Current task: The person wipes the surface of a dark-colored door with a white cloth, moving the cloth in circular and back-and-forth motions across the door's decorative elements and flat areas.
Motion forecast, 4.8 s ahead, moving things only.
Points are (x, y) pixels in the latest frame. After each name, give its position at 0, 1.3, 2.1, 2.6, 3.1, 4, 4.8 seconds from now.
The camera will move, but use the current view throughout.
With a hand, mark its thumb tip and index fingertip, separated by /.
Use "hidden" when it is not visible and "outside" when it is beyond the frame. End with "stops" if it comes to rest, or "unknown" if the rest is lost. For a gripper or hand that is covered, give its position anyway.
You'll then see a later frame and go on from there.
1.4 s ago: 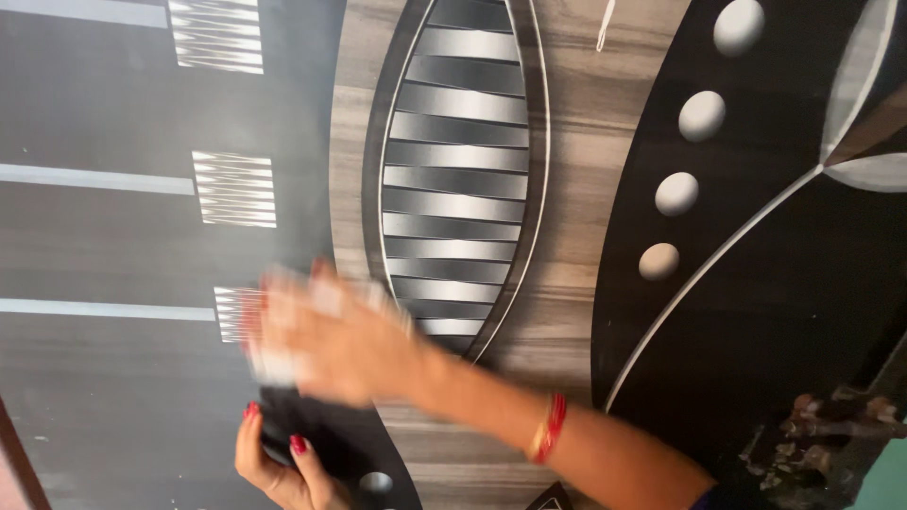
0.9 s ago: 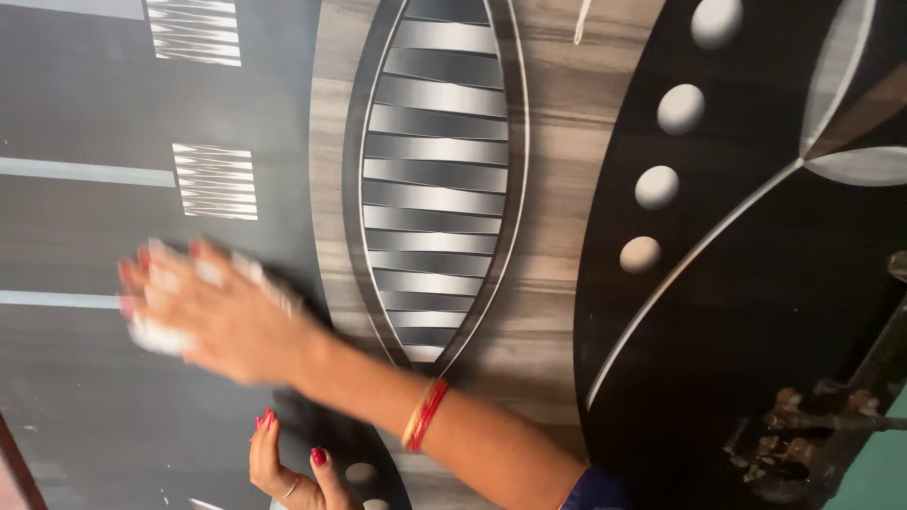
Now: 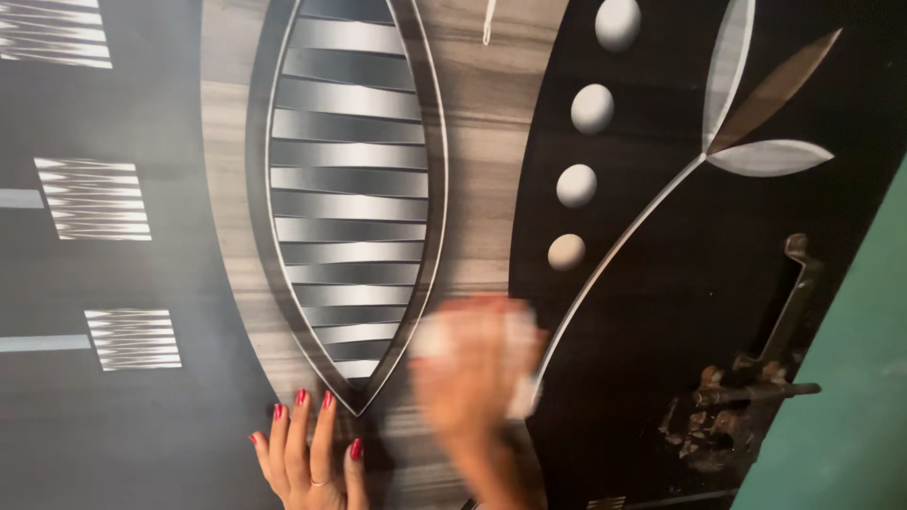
white cloth: (479, 354) (413, 318) (76, 458) (409, 385) outside (538, 267) (489, 277)
left hand: (355, 440)/(325, 404) (461, 365)/(464, 294) (158, 424)/(25, 417) (465, 411)/(453, 361) (107, 147)/outside (558, 344)/(523, 257) (483, 324)/(442, 264)
right hand: (445, 350)/(479, 301) (470, 380)/(462, 347) (456, 381)/(446, 352) (477, 395)/(462, 364) (469, 390)/(447, 360) (523, 302)/(535, 261) (446, 339)/(426, 314)

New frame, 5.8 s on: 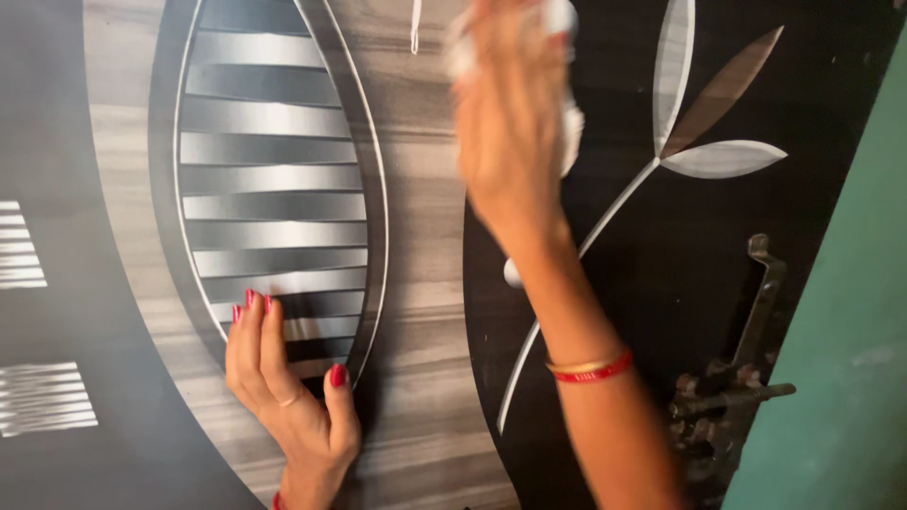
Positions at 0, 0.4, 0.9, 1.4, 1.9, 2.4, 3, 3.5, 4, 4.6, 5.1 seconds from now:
white cloth: (519, 78) (119, 138) (662, 103) (601, 207) (508, 140) (246, 338) (536, 373) (379, 307) (318, 299) (9, 357) outside
left hand: (339, 357)/(268, 302) (315, 371)/(228, 325) (332, 361)/(257, 314) (358, 354)/(296, 307) (343, 379)/(288, 331) (297, 398)/(239, 358) (332, 389)/(300, 353) (349, 411)/(324, 371) (394, 322)/(335, 249) (107, 347)/outside outside/(296, 505)
right hand: (454, 79)/(477, 2) (68, 194)/(5, 112) (618, 85)/(659, 50) (578, 213)/(596, 163) (447, 181)/(482, 108) (204, 366)/(150, 316) (487, 367)/(522, 323) (341, 327)/(345, 248) (406, 354)/(383, 313) (422, 368)/(408, 326) (423, 371)/(408, 333)

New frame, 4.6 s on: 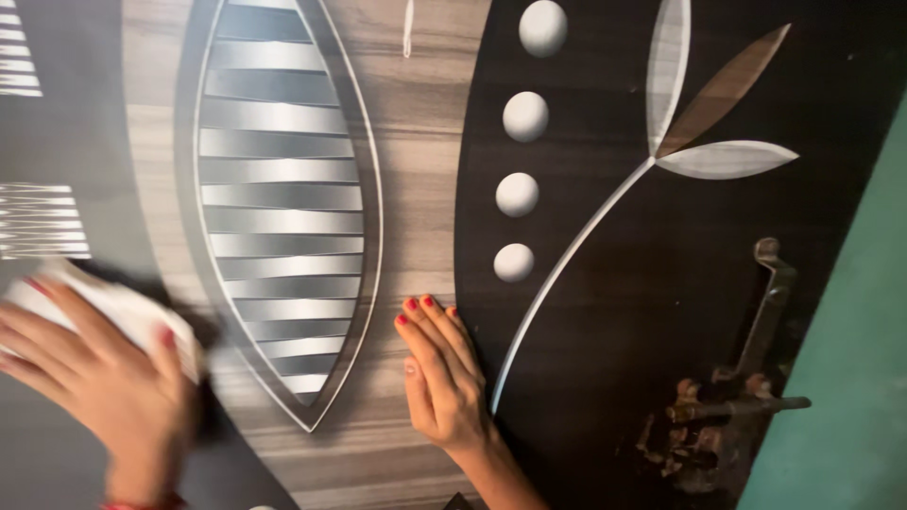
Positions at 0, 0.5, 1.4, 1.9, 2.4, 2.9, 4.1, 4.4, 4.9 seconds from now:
white cloth: (96, 323) (311, 497) (474, 379) (591, 216) (596, 221) (653, 303) (554, 265) (777, 158) (705, 314)
left hand: (164, 320)/(49, 283) (372, 500)/(309, 470) (477, 432)/(535, 380) (609, 252)/(632, 171) (604, 265)/(612, 185) (665, 354)/(709, 282) (605, 303)/(599, 253) (606, 298)/(606, 250) (605, 297)/(615, 254)
right hand: (416, 357)/(405, 318) (417, 359)/(404, 324) (549, 384)/(546, 356) (561, 407)/(558, 375) (642, 409)/(634, 391) (643, 402)/(640, 383) (546, 300)/(530, 255) (743, 147)/(801, 91) (695, 291)/(765, 282)

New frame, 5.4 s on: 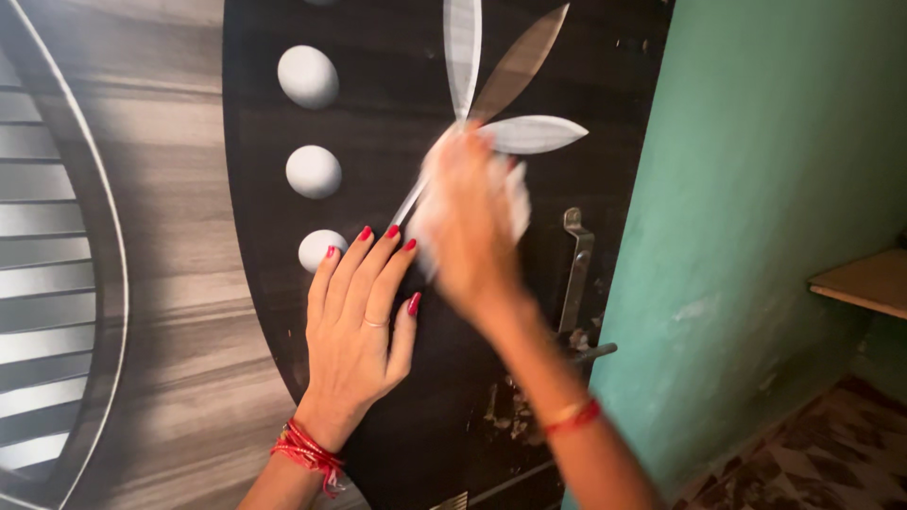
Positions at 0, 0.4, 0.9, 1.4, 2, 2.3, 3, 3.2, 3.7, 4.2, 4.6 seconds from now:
white cloth: (471, 201) (607, 171) (619, 160) (478, 273) (444, 295) (479, 158) (475, 154) (354, 272) (457, 298) (518, 187) (560, 260)
left hand: (406, 302)/(405, 249) (413, 297)/(413, 250) (409, 300)/(411, 257) (403, 303)/(406, 259) (399, 308)/(402, 262) (390, 311)/(380, 259) (349, 381)/(338, 333) (353, 376)/(343, 331) (365, 371)/(363, 326) (374, 367)/(373, 321) (379, 372)/(374, 324)
right hand: (433, 222)/(452, 155) (590, 170)/(609, 116) (607, 187)/(616, 137) (454, 305)/(461, 250) (409, 321)/(431, 264) (434, 174)/(463, 107) (436, 188)/(459, 119) (331, 318)/(306, 262) (429, 315)/(464, 256) (490, 207)/(527, 158) (543, 246)/(595, 244)

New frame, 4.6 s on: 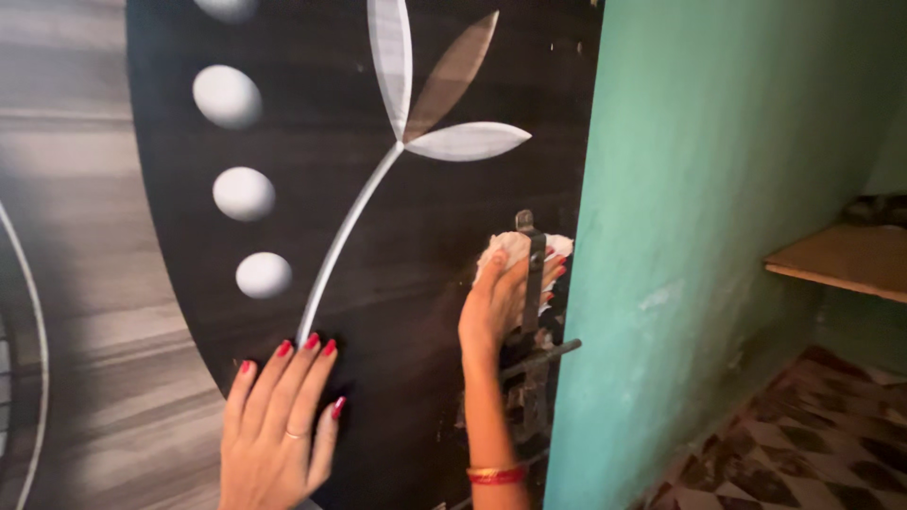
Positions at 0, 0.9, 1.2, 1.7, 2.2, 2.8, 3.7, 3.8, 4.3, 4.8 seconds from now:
white cloth: (519, 266) (365, 314) (404, 416) (409, 290) (310, 394) (129, 246) (342, 236) (408, 292) (74, 147) (230, 443)
left hand: (334, 399)/(325, 348) (316, 408)/(309, 359) (316, 413)/(312, 365) (307, 416)/(300, 371) (377, 429)/(353, 365) (255, 283)/(229, 214) (356, 280)/(391, 215) (413, 333)/(457, 284) (194, 202)/(174, 107) (282, 452)/(287, 398)
right hand: (500, 253)/(552, 249) (346, 362)/(337, 316) (363, 448)/(393, 395) (383, 309)/(410, 252) (378, 400)/(375, 347) (366, 385)/(359, 344) (389, 384)/(395, 362) (399, 386)/(404, 365) (382, 381)/(382, 348) (356, 397)/(352, 357)

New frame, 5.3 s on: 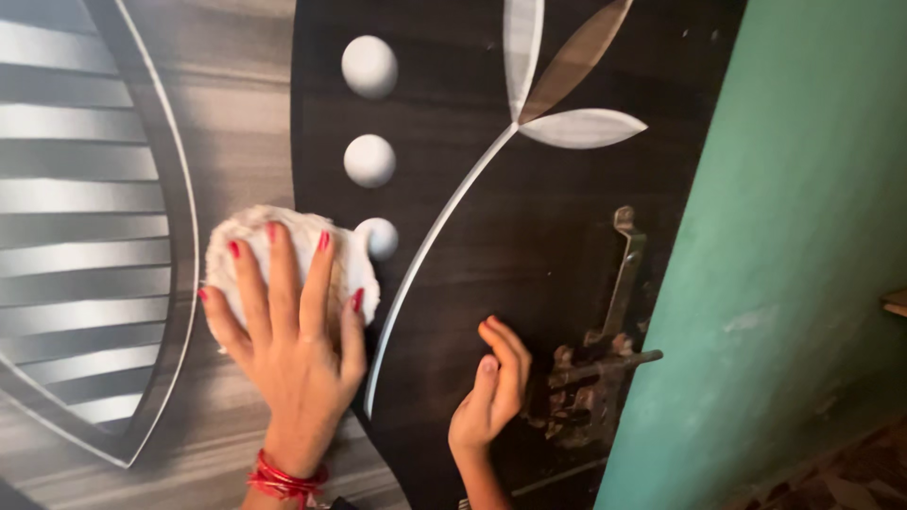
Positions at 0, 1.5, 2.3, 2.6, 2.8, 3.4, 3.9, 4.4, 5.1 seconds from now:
white cloth: (291, 276) (427, 157) (421, 210) (245, 302) (285, 499) (94, 199) (107, 141) (168, 468) outside
left hand: (349, 301)/(324, 241) (320, 357)/(321, 322) (222, 400)/(213, 375) (186, 441)/(171, 417) (137, 464)/(116, 451) (135, 474)/(112, 467) (126, 485)/(96, 478) outside outside
right hand: (491, 354)/(485, 324) (349, 207)/(349, 130) (364, 248)/(350, 182) (195, 345)/(163, 291) outside (25, 284)/outside (31, 240)/outside outside/(97, 493) outside

